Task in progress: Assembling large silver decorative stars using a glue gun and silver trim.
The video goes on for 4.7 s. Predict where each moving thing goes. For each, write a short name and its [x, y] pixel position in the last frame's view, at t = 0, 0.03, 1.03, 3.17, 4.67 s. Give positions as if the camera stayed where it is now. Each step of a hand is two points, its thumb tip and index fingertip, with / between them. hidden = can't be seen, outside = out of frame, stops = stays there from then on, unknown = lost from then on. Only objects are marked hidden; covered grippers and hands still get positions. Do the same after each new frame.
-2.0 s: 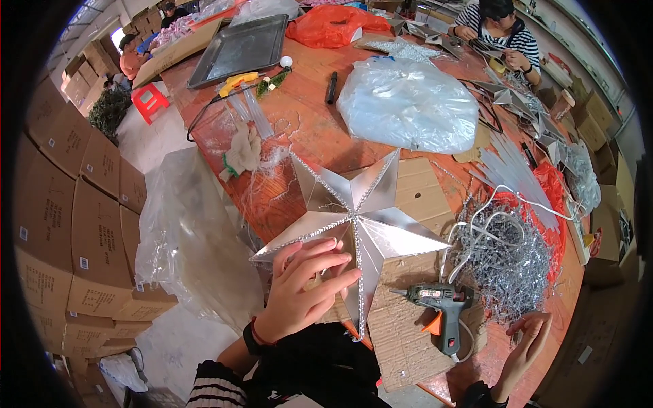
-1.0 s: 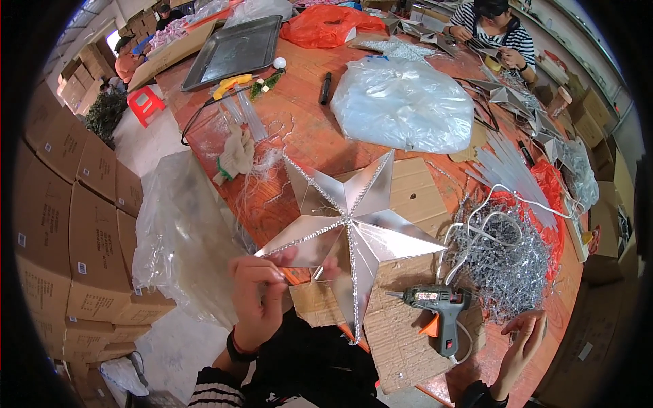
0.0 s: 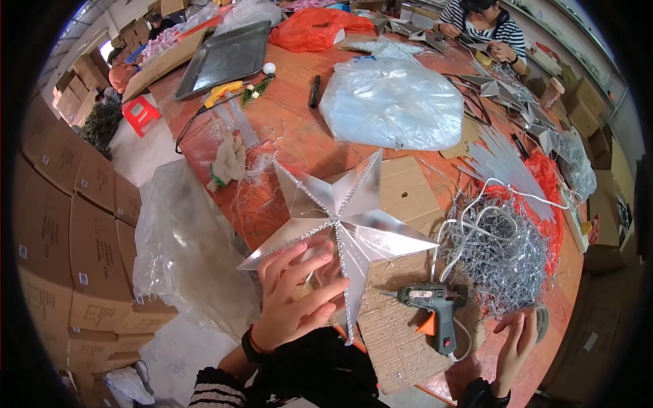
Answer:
left hand: [331, 302]/[342, 284] [332, 302]/[342, 284] [332, 301]/[339, 281] [277, 310]/[265, 305] [200, 260]/[195, 253]

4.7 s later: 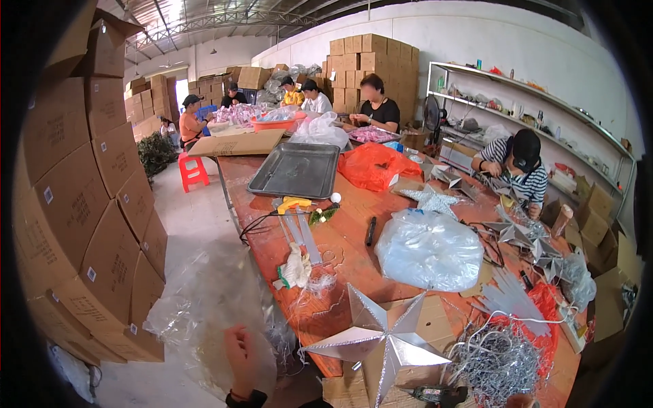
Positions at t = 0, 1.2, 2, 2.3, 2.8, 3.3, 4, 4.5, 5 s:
left hand: [245, 336]/[243, 329] [268, 345]/[270, 340] [276, 350]/[278, 345] [271, 348]/[276, 343] stops
right hand: [508, 405]/[516, 395] [511, 403]/[537, 387] [506, 402]/[514, 394] [503, 403]/[506, 397] [501, 407]/[504, 400] [500, 407]/[510, 395] [503, 404]/[514, 397] stops

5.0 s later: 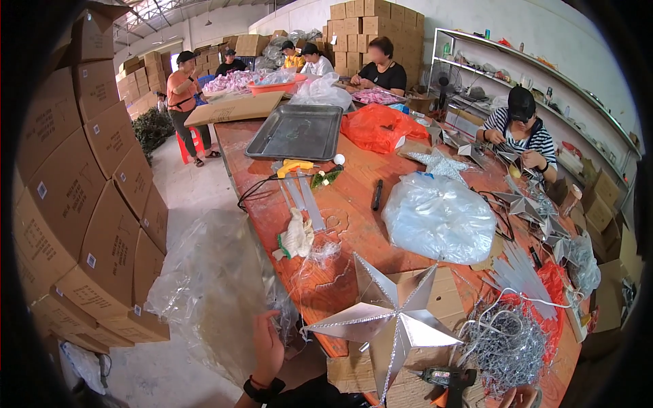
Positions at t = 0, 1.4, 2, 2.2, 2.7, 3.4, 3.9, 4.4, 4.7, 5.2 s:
left hand: [269, 324]/[275, 316] [278, 325]/[281, 318] [255, 310]/[259, 302] [260, 314]/[262, 306] [270, 318]/[270, 309] [267, 309]/[267, 299] [271, 314]/[270, 302] [276, 317]/[276, 307] [276, 326]/[271, 310] [343, 401]/[353, 388]
right hand: [512, 390]/[518, 388] [519, 394]/[530, 384] [543, 394]/[526, 399] [542, 383]/[523, 394] [539, 386]/[539, 386] [511, 390]/[519, 389] [512, 390]/[513, 390] [511, 391]/[503, 394] [505, 393]/[503, 384] [512, 391]/[497, 393]

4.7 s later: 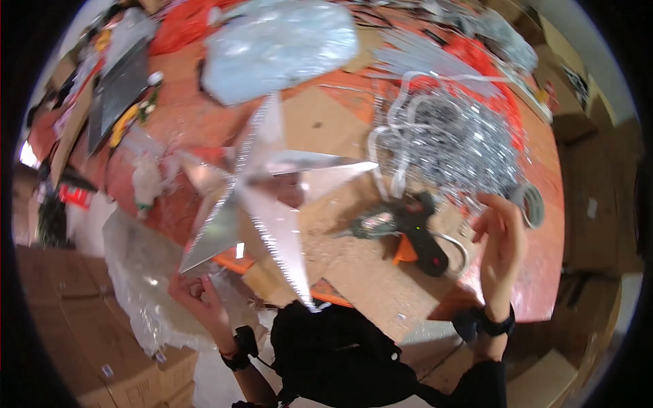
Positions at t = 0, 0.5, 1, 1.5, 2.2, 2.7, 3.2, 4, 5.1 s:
large silver star: [239, 181] [239, 181] [238, 183] [226, 182] [226, 186] [223, 191] stops
left hand: [195, 280]/[180, 269] [296, 319]/[292, 299] [283, 304]/[327, 277] [274, 338]/[296, 303] [224, 313]/[212, 290] [241, 319]/[198, 289] [172, 320]/[166, 322] [153, 321]/[154, 324] [188, 287]/[196, 294]
right hand: [494, 215]/[484, 204] [505, 210]/[483, 217] [497, 218]/[491, 196] [485, 219]/[481, 197] [466, 221]/[457, 211] [440, 228]/[446, 226] [445, 224]/[447, 225] [441, 231]/[444, 229] [429, 246]/[443, 232]

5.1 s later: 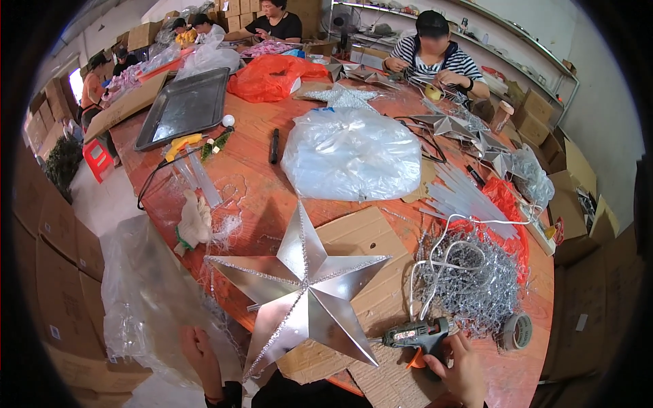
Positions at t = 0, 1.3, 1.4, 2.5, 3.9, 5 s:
large silver star: [305, 285] [305, 285] [305, 285] [305, 285] [317, 289] [317, 292]
dark hot glue gun with orange trigger: [424, 336] [484, 317] [484, 317] [465, 328] [408, 337] [399, 336]
left hand: [197, 329]/[201, 338] outside outside [353, 390]/[353, 347] [336, 380]/[341, 372] [332, 383]/[332, 380]
right hand: [433, 355]/[446, 346] [464, 336]/[455, 329] [463, 336]/[452, 327] [447, 349]/[438, 341] [384, 363]/[403, 344] [384, 359]/[395, 328]

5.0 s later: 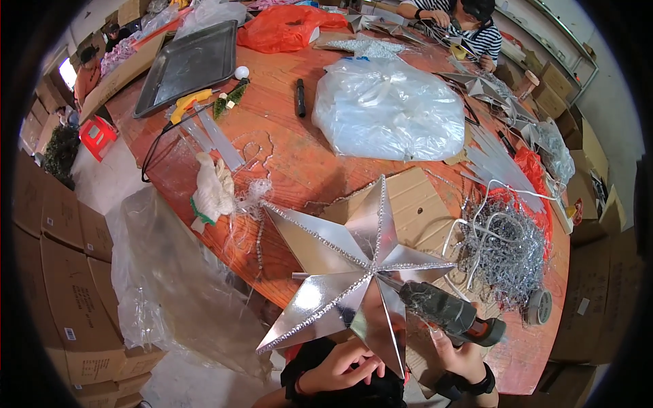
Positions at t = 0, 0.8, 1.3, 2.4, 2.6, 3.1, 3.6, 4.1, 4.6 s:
dark hot glue gun with orange trigger: [446, 311] [445, 309] [445, 309] [462, 320] [451, 338] [454, 343] [450, 345] [450, 346] [457, 341]
left hand: [375, 361]/[374, 357] [375, 362]/[377, 360] [373, 361]/[379, 357] [375, 358]/[380, 355] [372, 357]/[382, 347] [368, 359]/[379, 353] [368, 358]/[378, 353] [369, 361]/[380, 350] [367, 358]/[376, 355]
right hand: [431, 335]/[443, 303] [430, 333]/[441, 312] [433, 331]/[439, 308] [442, 345]/[452, 326] [438, 359]/[452, 336] [442, 361]/[455, 338] stops

